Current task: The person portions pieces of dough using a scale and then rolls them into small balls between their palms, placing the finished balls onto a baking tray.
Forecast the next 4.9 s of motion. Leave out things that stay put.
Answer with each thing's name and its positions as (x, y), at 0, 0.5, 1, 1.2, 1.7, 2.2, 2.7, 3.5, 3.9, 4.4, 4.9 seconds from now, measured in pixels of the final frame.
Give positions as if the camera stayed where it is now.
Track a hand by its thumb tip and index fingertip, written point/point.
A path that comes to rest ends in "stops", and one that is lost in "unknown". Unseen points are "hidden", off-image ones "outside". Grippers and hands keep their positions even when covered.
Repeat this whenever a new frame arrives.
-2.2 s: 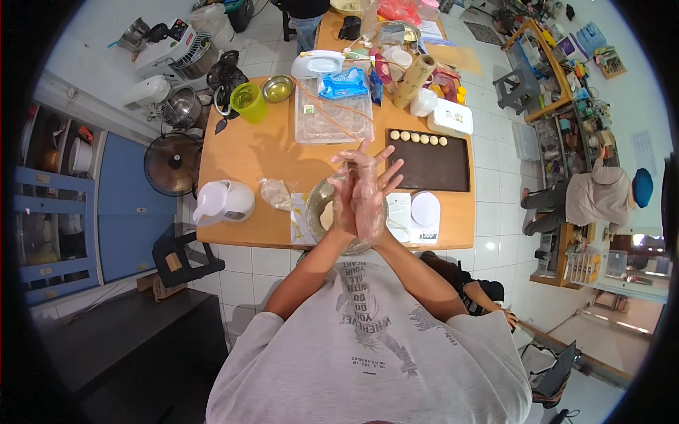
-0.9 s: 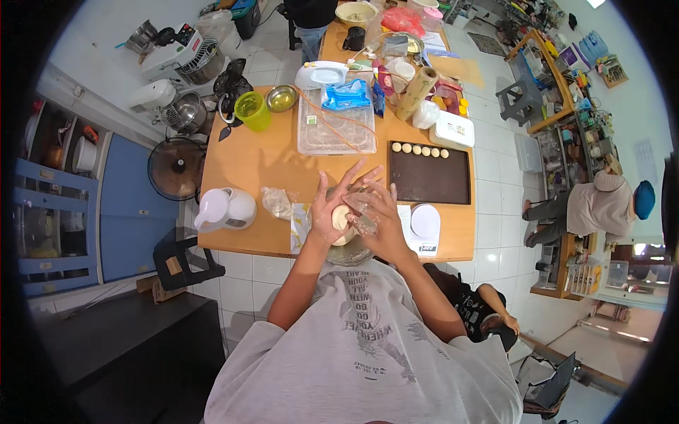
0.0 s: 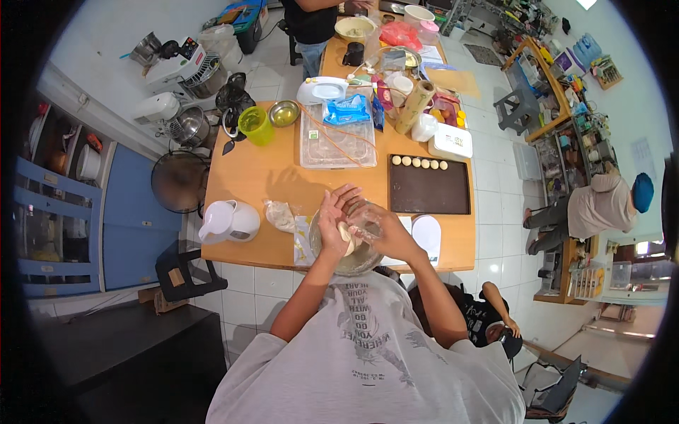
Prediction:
left hand: (323, 193)/(350, 187) (320, 199)/(362, 191) (317, 185)/(368, 176) (323, 187)/(366, 181) (323, 188)/(360, 185) (338, 188)/(365, 193) (335, 191)/(370, 196) (327, 196)/(363, 197) (328, 194)/(364, 197) (332, 195)/(364, 199) (338, 197)/(365, 202)

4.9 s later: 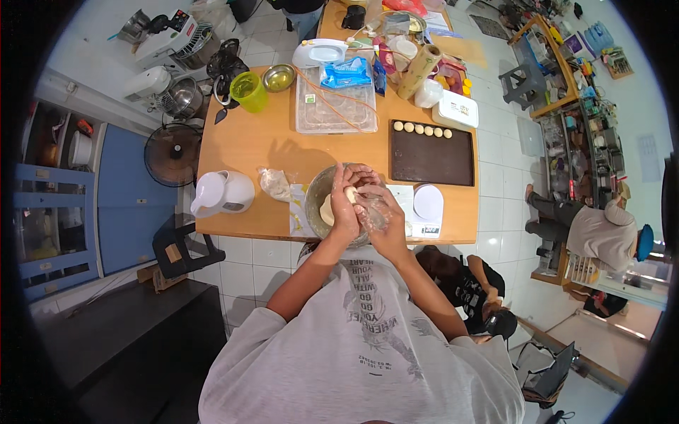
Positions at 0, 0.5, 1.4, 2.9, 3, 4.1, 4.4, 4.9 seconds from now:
small piece of pale dough: (351, 195) (351, 190) hidden hidden (342, 184) hidden hidden hidden
left hand: (334, 165)/(364, 169) (333, 159)/(365, 155) (316, 149)/(362, 128) (305, 163)/(351, 128) (307, 162)/(355, 130) (317, 147)/(368, 118) (310, 140)/(367, 116) (306, 140)/(360, 108)
right hand: (357, 211)/(358, 197) (359, 197)/(358, 186) (355, 164)/(369, 135) (339, 177)/(333, 144) (342, 177)/(335, 143) (353, 172)/(358, 127) (343, 176)/(348, 129) (347, 171)/(352, 127)

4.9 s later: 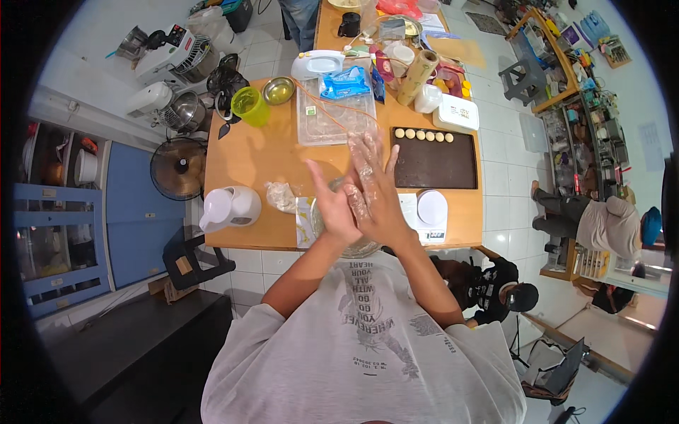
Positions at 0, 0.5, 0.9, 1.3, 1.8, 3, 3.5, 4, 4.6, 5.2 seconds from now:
small piece of pale dough: hidden hidden hidden hidden (345, 191) (355, 217) hidden hidden hidden (340, 210)
left hand: (305, 162)/(357, 125) (312, 165)/(368, 138) (312, 162)/(366, 136) (321, 158)/(374, 139) (302, 149)/(359, 124) (332, 172)/(381, 166) (342, 181)/(376, 167) (347, 181)/(388, 165) (345, 183)/(390, 170) (300, 170)/(355, 149)
right hand: (347, 189)/(349, 147) (340, 191)/(334, 153) (341, 189)/(337, 151) (333, 198)/(338, 148) (350, 214)/(353, 171) (358, 222)/(346, 203) (359, 193)/(369, 161) (346, 217)/(346, 175) (354, 180)/(362, 146) (352, 218)/(349, 181)

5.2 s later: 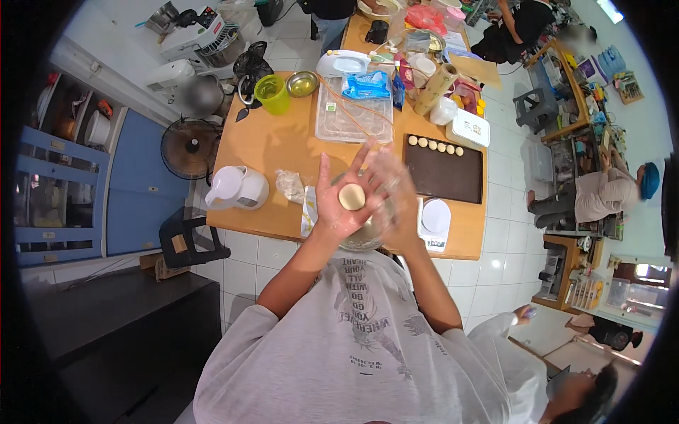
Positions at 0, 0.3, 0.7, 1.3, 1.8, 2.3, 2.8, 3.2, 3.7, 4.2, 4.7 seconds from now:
small piece of pale dough: (352, 196) (352, 198) (352, 209) (348, 247) (331, 281) (329, 295) (331, 301) (320, 287) (337, 286) (347, 293) (383, 271)
left hand: (319, 151)/(374, 140) (314, 157)/(370, 138) (310, 164)/(372, 141) (311, 203)/(362, 185) (290, 234)/(355, 211) (301, 260)/(339, 246) (315, 264)/(366, 264) (298, 253)/(347, 244) (309, 252)/(365, 238) (328, 259)/(365, 242) (370, 269)/(376, 260)
right hand: (366, 200)/(367, 166) (341, 226)/(340, 196) (348, 233)/(346, 202) (351, 258)/(358, 243) (335, 296)/(348, 273) (334, 311)/(335, 296) (341, 298)/(339, 287) (312, 299)/(318, 276) (327, 305)/(333, 279) (349, 296)/(357, 286) (384, 278)/(391, 271)

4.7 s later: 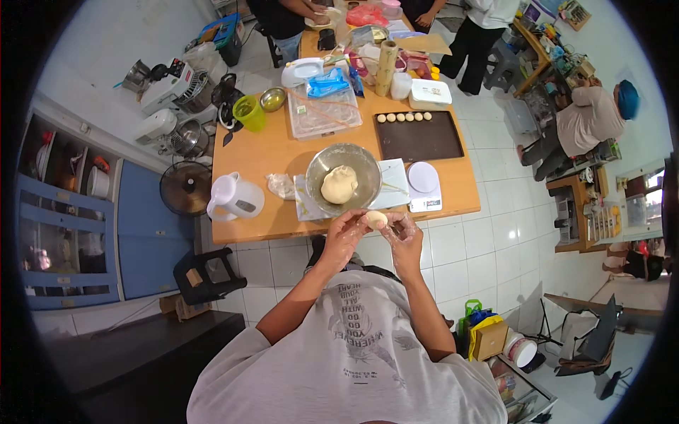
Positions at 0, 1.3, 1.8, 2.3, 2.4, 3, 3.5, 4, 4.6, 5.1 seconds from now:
small piece of pale dough: (376, 219) (339, 219) (355, 219) (356, 212) (356, 213) (343, 203) (346, 217) (347, 217) (345, 218) (342, 218)
left hand: (362, 220)/(367, 213) (343, 227)/(340, 214) (348, 225)/(351, 212) (354, 221)/(354, 206) (354, 222)/(354, 206) (343, 212)/(342, 195) (341, 221)/(345, 211) (339, 222)/(344, 209) (339, 220)/(345, 210) (339, 229)/(341, 214)
right hand: (378, 224)/(383, 218) (347, 235)/(345, 210) (360, 227)/(363, 211) (362, 219)/(368, 201) (361, 220)/(368, 203) (351, 211)/(355, 192) (352, 226)/(347, 208) (353, 218)/(352, 206) (350, 225)/(352, 212) (347, 227)/(350, 217)

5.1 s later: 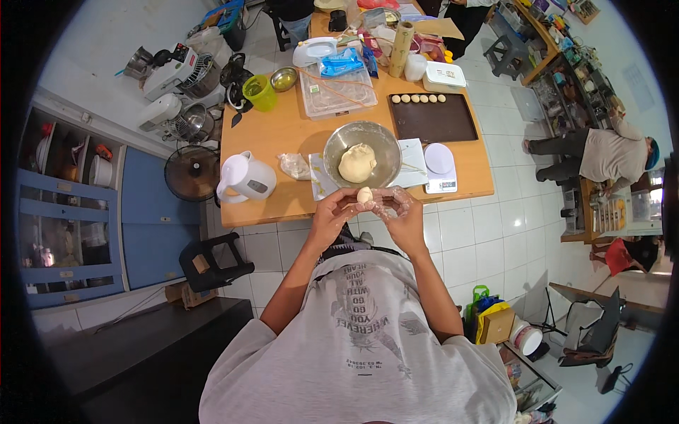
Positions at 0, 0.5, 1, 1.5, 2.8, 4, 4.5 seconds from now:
left hand: (362, 207)/(363, 191) (365, 204)/(365, 186) (362, 202)/(369, 190) (357, 194)/(365, 189) (355, 201)/(363, 193) stops

